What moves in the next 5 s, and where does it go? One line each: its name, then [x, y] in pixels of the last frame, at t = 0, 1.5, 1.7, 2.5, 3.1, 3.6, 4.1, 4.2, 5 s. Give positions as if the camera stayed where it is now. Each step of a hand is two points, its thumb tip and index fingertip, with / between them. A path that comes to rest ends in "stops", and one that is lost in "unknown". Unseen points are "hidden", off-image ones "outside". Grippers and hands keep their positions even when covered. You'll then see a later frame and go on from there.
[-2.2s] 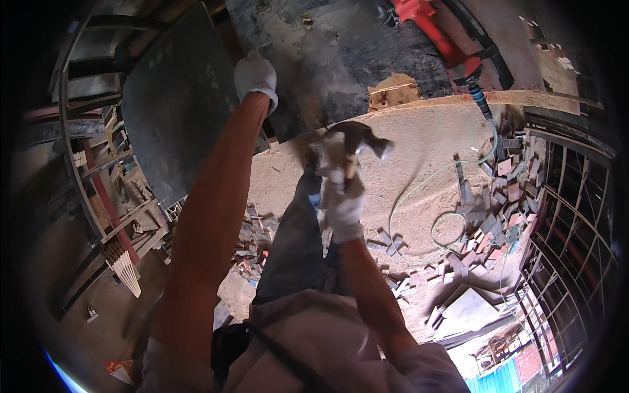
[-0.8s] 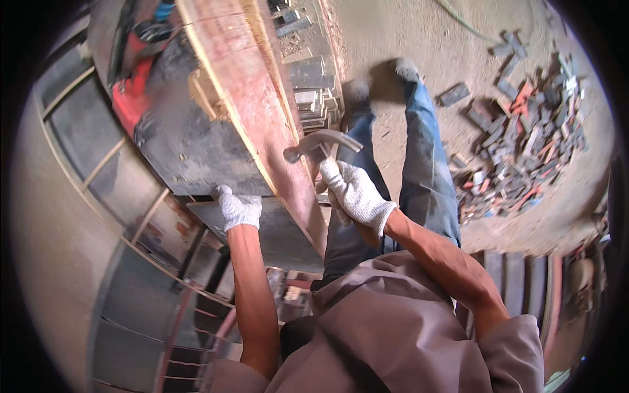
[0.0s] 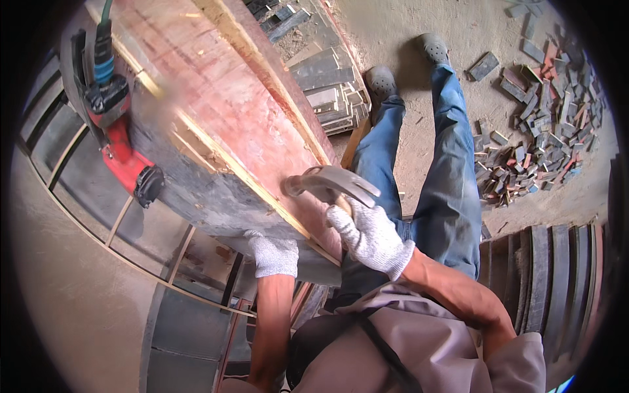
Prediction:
claw hammer with wooden handle: [340, 201] [321, 233] [320, 225] [317, 159] [327, 120] [442, 138] [59, 78] [55, 69] [55, 69]
red pneumatic nail gun: [120, 147] [120, 147] [120, 147] [120, 147] [120, 147] [120, 147] [120, 147] [120, 147] [162, 245]
left hand: [253, 215]/[264, 199] [271, 200]/[294, 183] [272, 198]/[296, 178] [267, 201]/[282, 187] [269, 200]/[285, 185] [326, 228]/[260, 224] [315, 210]/[281, 232] [319, 211]/[298, 227] [318, 196]/[314, 205]
right hand: [333, 216]/[333, 209] [339, 257]/[321, 243] [337, 243]/[340, 232] [304, 186]/[302, 164] [333, 134]/[338, 123] [424, 181]/[446, 157] [64, 98]/[50, 97] [113, 129]/[95, 112] [218, 239]/[213, 234]

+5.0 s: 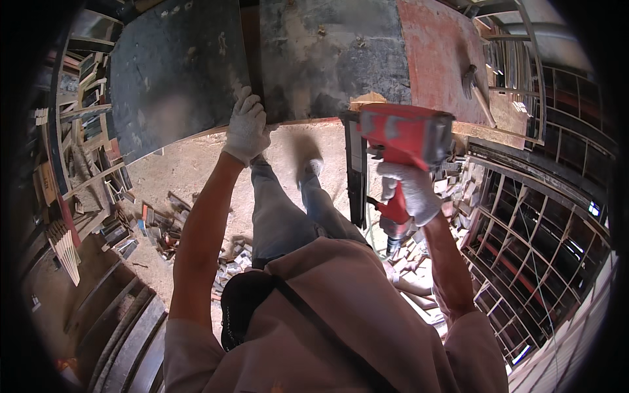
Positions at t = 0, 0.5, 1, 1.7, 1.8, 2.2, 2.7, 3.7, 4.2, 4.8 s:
red pneumatic nail gun: [398, 152] [376, 152] [358, 152] [344, 153] [345, 153] [329, 156] [327, 155] [417, 162] [416, 121] [398, 19]
left hand: [273, 125]/[262, 117] [276, 126]/[267, 118] [275, 127]/[269, 118] [273, 127]/[269, 119] [273, 127]/[269, 120] [276, 125]/[265, 112] [273, 127]/[263, 101] [222, 245]/[228, 240] [186, 250]/[196, 237] [197, 132]/[196, 133]
right hand: [381, 167]/[384, 170] [366, 170]/[360, 174] [349, 175]/[342, 176] [332, 180]/[326, 178] [336, 180]/[330, 179] [321, 191]/[316, 184] [319, 180]/[314, 183] [395, 170]/[397, 165] [398, 136]/[399, 130] [376, 46]/[375, 44]

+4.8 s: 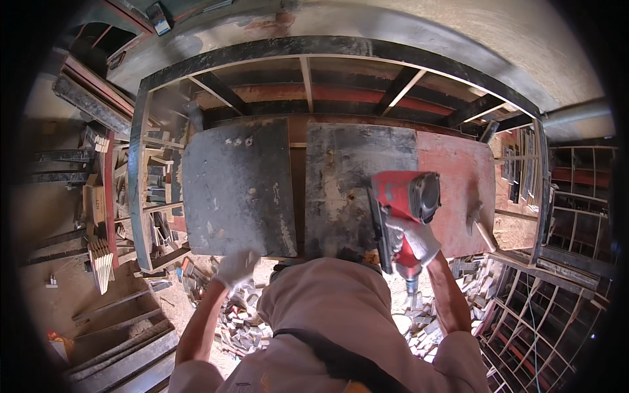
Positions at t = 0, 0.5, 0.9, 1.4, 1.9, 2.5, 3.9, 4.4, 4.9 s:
red pneumatic nail gun: [403, 208] [346, 165] [343, 158] [349, 158] [357, 158] [454, 193] [440, 174] [435, 166] [421, 158]
left hand: [255, 259]/[253, 256] [316, 174]/[315, 177] [314, 177]/[314, 179] [313, 176]/[314, 179] [312, 178]/[311, 181] [368, 144]/[359, 119] [379, 150]/[365, 144] [385, 128]/[369, 135] [379, 114]/[375, 125]
right hand: [387, 223]/[387, 218] [349, 192]/[342, 190] [342, 197]/[339, 187] [344, 195]/[342, 187] [350, 190]/[348, 188] [434, 216]/[433, 216] [426, 198]/[428, 194] [419, 191]/[419, 190] [409, 187]/[408, 189]

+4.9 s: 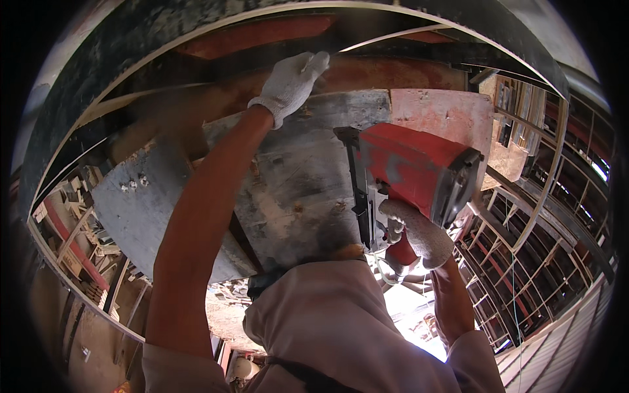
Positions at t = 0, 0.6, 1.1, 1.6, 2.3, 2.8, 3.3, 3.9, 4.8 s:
red pneumatic nail gun: [408, 179] [381, 178] [364, 179] [367, 182] [427, 178] [413, 188] [396, 193] [393, 199] [393, 199]
dark plywood panel with three holes: [152, 211] [152, 211] [152, 211] [152, 211] [152, 211] [152, 211] [152, 211] [179, 214] [184, 218]
left hand: [326, 59]/[322, 71] [256, 124]/[230, 129] [258, 113]/[244, 121] [258, 109]/[238, 126] [243, 105]/[228, 121] [250, 106]/[235, 119] [217, 233]/[194, 224] [130, 245]/[137, 239] [171, 251]/[137, 248]
right hand: [384, 211]/[381, 199] [369, 219]/[359, 214] [349, 209]/[346, 212] [350, 219]/[349, 205] [401, 201]/[402, 191] [392, 251]/[387, 200] [393, 203]/[415, 182] [254, 258]/[253, 254] [265, 247]/[264, 247]

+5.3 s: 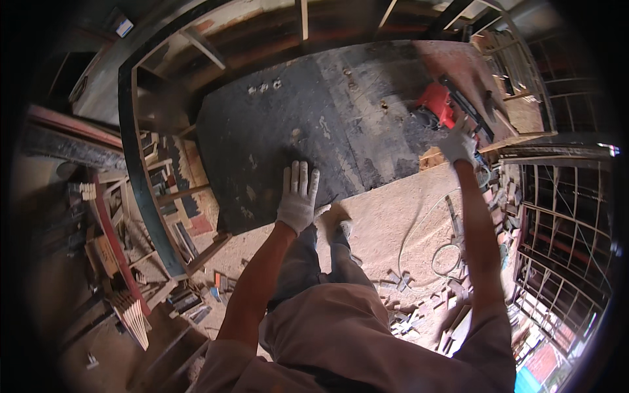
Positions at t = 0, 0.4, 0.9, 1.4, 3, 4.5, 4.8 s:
red pneumatic nail gun: [442, 106] [426, 113] [441, 191] [401, 212] [366, 228] [304, 246] [304, 249]
left hand: [327, 206]/[315, 170] [323, 205]/[309, 169] [326, 204]/[312, 169] [326, 202]/[313, 168] [255, 224]/[246, 200] [260, 224]/[252, 200] [250, 227]/[244, 202]
right hand: [438, 131]/[466, 112] [424, 128]/[443, 104] [430, 196]/[430, 188] [392, 226]/[387, 224] [364, 243]/[354, 240] [305, 275]/[299, 261] [302, 289]/[302, 265]

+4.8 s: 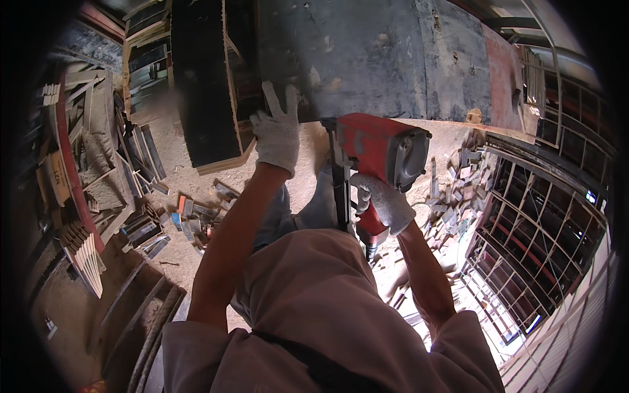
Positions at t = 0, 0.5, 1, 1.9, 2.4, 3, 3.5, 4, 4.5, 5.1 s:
red pneumatic nail gun: [374, 159] [357, 160] [339, 166] [398, 222] [381, 276] [364, 259] [420, 240] [422, 210] [426, 225] [427, 239]
left hand: [284, 123]/[291, 89] [313, 195]/[313, 171] [305, 198]/[309, 174] [275, 169]/[275, 172] [333, 158]/[327, 160] [454, 179]/[451, 176] [469, 201]/[470, 195] [455, 196]/[462, 187] [451, 192]/[452, 187] [454, 190]/[453, 194]
right hand: [353, 209]/[349, 180] [336, 207]/[335, 179] [318, 186]/[321, 181] [380, 235]/[386, 223] [379, 272]/[374, 273] [364, 252]/[361, 247] [428, 236]/[419, 232] [429, 206]/[424, 202] [432, 219]/[424, 220] unknown

